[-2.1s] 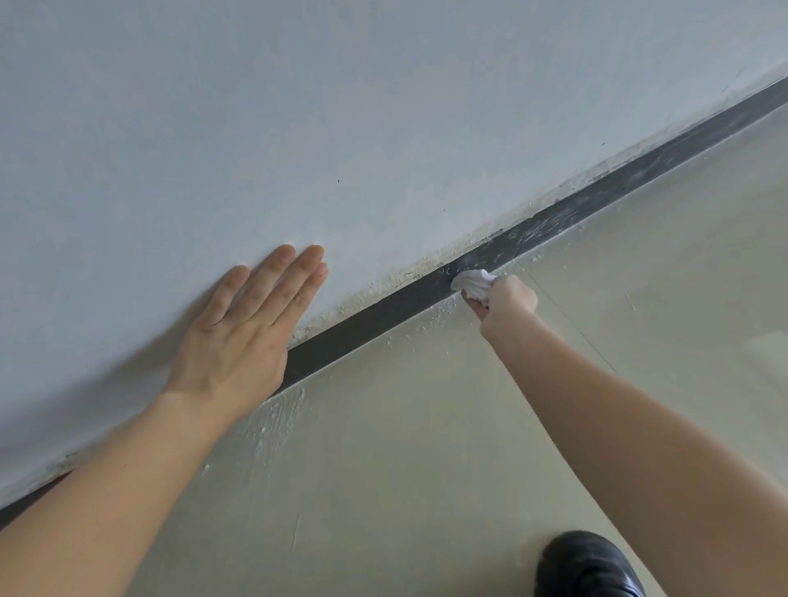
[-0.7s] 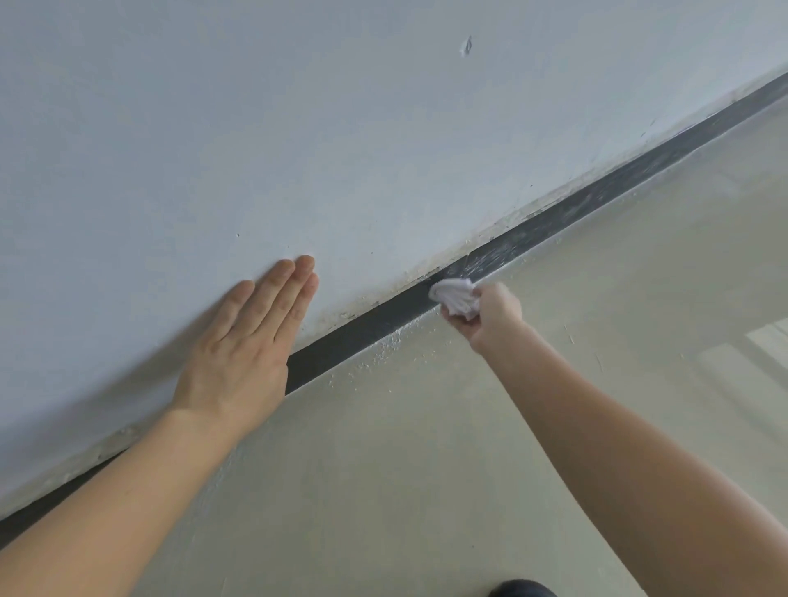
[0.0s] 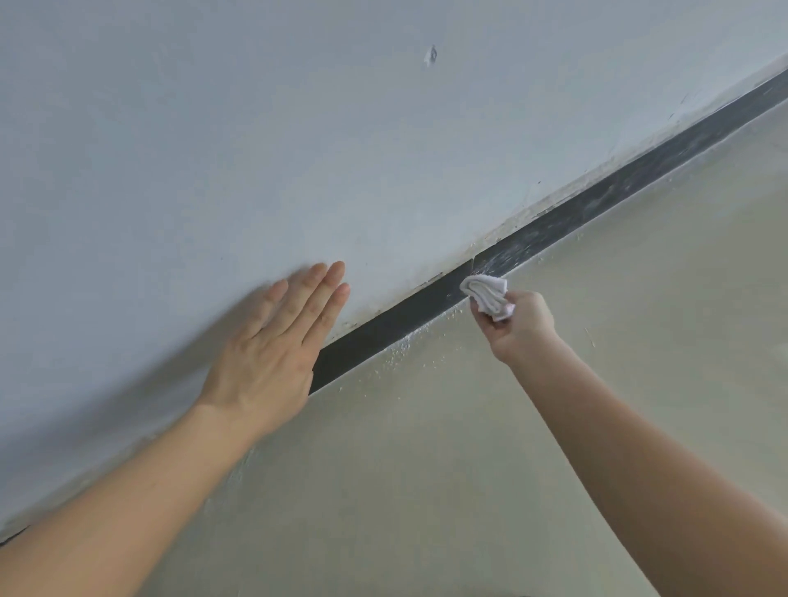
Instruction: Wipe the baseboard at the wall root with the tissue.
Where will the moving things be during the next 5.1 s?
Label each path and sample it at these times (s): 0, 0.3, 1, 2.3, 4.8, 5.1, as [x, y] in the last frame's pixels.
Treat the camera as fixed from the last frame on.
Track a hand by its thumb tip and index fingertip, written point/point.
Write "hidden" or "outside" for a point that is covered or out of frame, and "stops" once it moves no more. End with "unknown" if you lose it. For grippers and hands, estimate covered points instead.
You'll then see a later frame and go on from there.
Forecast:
folded white tissue: [488, 295] [416, 324] [359, 374] [489, 273] [603, 241] [566, 254]
left hand: [299, 339]/[338, 276] [397, 284]/[446, 230] [411, 266]/[452, 224] [401, 265]/[443, 223] [563, 181]/[611, 131] [566, 179]/[609, 125]
right hand: [490, 297]/[479, 292] [428, 320]/[419, 320] [371, 368]/[362, 369] [499, 273]/[489, 268] [612, 234]/[609, 230] [569, 243]/[571, 243]

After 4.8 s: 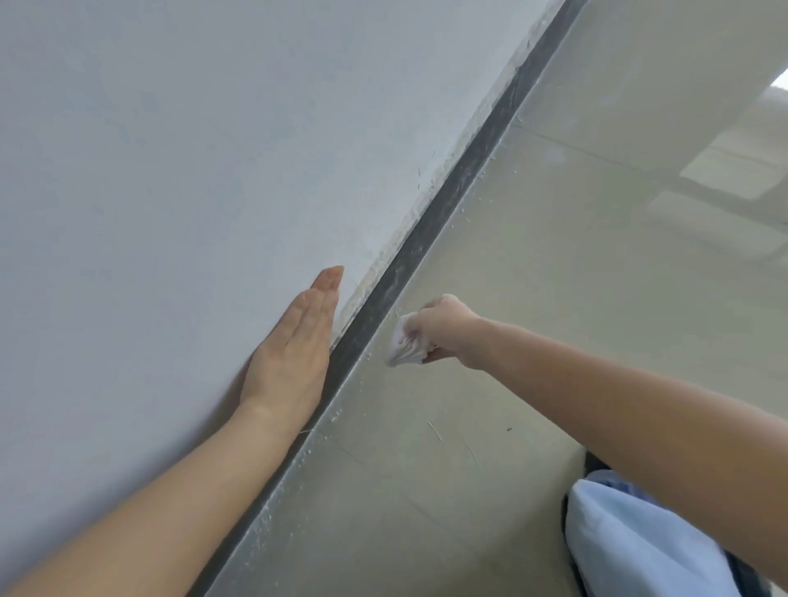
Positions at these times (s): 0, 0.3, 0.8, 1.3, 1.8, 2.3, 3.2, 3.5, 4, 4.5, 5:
folded white tissue: [405, 343] [374, 377] [332, 410] [410, 311] [385, 325] [338, 437] [382, 361] [397, 281] [338, 414] [426, 290] [458, 225]
left hand: [320, 341]/[338, 284] [322, 339]/[335, 273] [291, 365]/[316, 309] [270, 383]/[300, 319] [274, 387]/[302, 324] [278, 388]/[302, 324] [272, 390]/[295, 320] [280, 392]/[293, 329] [278, 389]/[294, 325] [329, 328]/[334, 261] [342, 312]/[341, 251]
right hand: [410, 334]/[408, 327] [371, 365]/[376, 359] [335, 410]/[327, 411] [415, 308]/[409, 304] [392, 319]/[385, 311] [344, 431]/[339, 425] [390, 347]/[382, 346] [407, 275]/[393, 275] [349, 409]/[338, 406] [435, 281]/[428, 278] [465, 225]/[459, 221]

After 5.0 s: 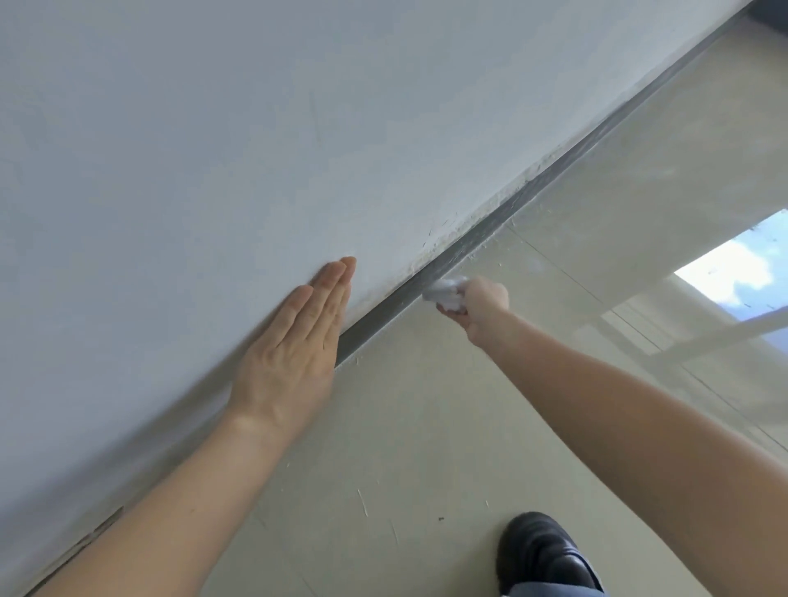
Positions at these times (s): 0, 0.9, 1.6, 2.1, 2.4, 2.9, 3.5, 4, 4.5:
folded white tissue: [446, 293] [392, 352] [403, 304] [363, 378] [369, 362] [380, 335] [476, 301] [470, 253] [437, 294]
left hand: [320, 340]/[344, 277] [328, 328]/[350, 265] [333, 328]/[355, 261] [348, 329]/[360, 260] [345, 328]/[360, 255] [361, 309]/[386, 245] [462, 243]/[489, 186] [476, 240]/[491, 192] [480, 202]/[478, 164]
right hand: [452, 295]/[447, 289] [396, 343]/[391, 338] [414, 300]/[401, 299] [375, 376]/[358, 374] unknown

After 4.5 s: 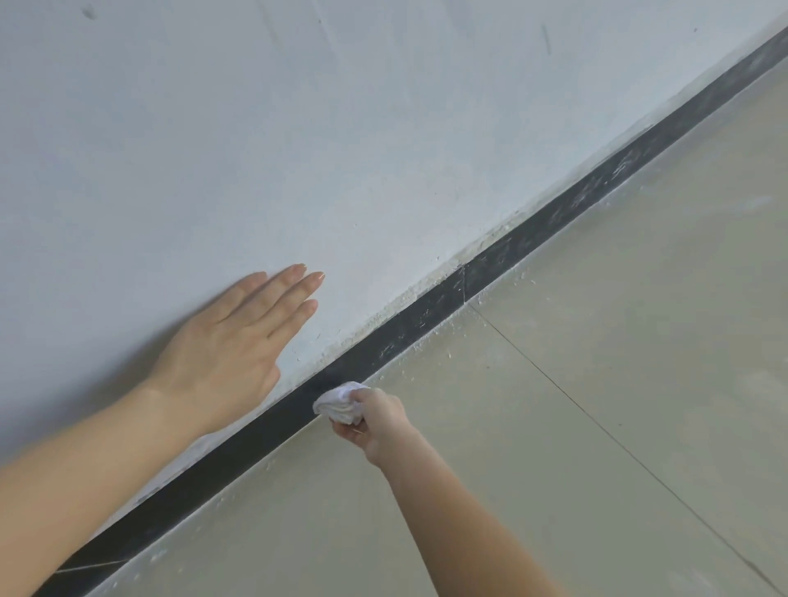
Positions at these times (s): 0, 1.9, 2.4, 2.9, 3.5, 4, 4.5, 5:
folded white tissue: [340, 402] [476, 294] [420, 321] [410, 348] [449, 319] [426, 331] [446, 322] [541, 256]
left hand: [278, 342]/[307, 290] [371, 300]/[400, 248] [364, 296]/[391, 258] [371, 284]/[418, 250] [367, 285]/[404, 239] [354, 299]/[399, 248] [404, 287]/[442, 234] [400, 288]/[435, 232]
right hand: [343, 403]/[343, 397] [477, 294]/[474, 295] [432, 316]/[423, 311] [421, 340]/[410, 344] [459, 315]/[443, 317] [432, 330]/[430, 325] [458, 316]/[450, 320] [547, 259]/[545, 254]

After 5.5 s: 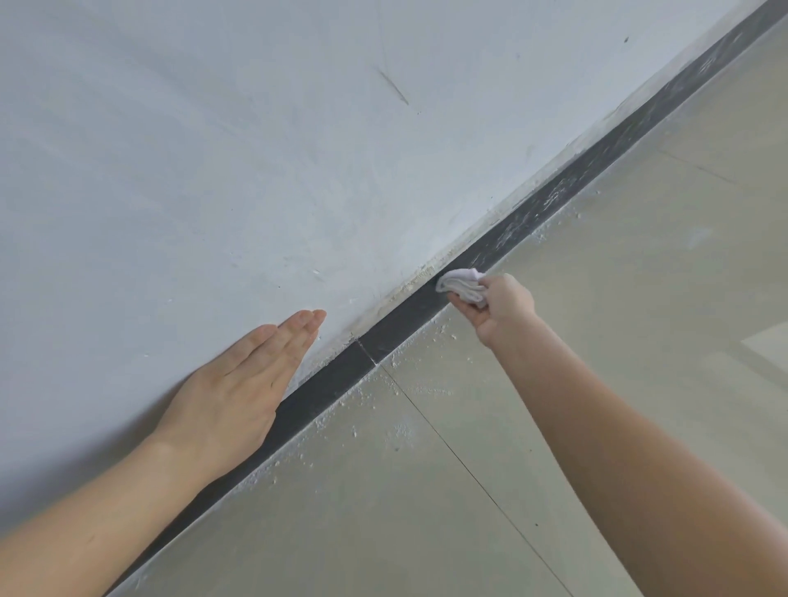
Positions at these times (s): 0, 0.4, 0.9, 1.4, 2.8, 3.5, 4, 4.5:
folded white tissue: [462, 286] [431, 308] [444, 274] [508, 258] [445, 295] [385, 358] [560, 216] [539, 212]
left hand: [265, 381]/[305, 318] [275, 415]/[327, 348] [331, 332]/[348, 262] [406, 279]/[429, 208] [430, 217]/[461, 167] [420, 194]/[463, 162] [444, 210]/[481, 156] [445, 212]/[481, 162]
right hand: [468, 285]/[459, 283] [439, 306]/[434, 296] [452, 265]/[451, 265] [517, 245]/[515, 247] [457, 289]/[443, 296] [405, 347]/[395, 350] [564, 222]/[567, 213] [548, 206]/[534, 206]

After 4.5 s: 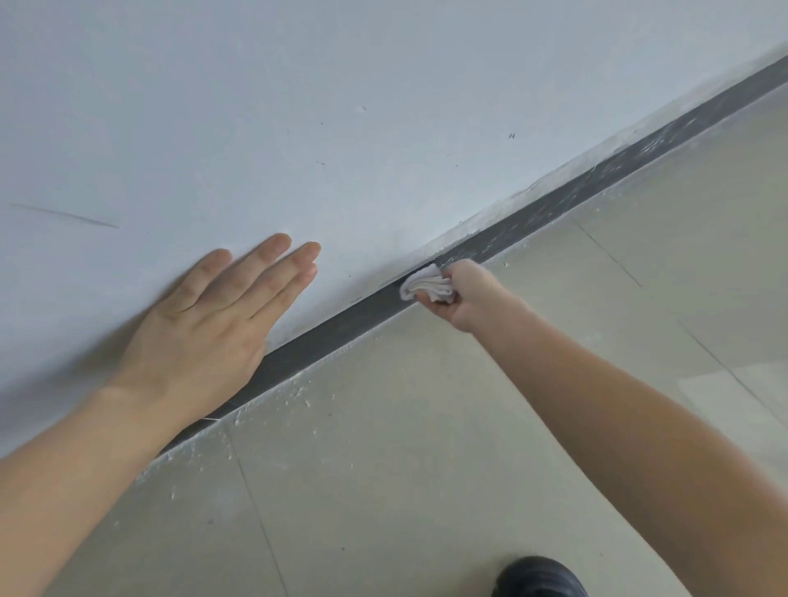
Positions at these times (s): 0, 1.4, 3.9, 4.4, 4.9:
folded white tissue: [426, 284] [249, 400] [567, 211] [480, 257] [633, 182]
left hand: [254, 308]/[307, 256] [240, 320]/[307, 259] [418, 265]/[450, 196] [430, 246]/[472, 190] [426, 246]/[473, 192]
right hand: [436, 280]/[422, 277] [259, 397]/[241, 393] [573, 220]/[571, 211] [498, 248]/[494, 240] [642, 190]/[640, 176]

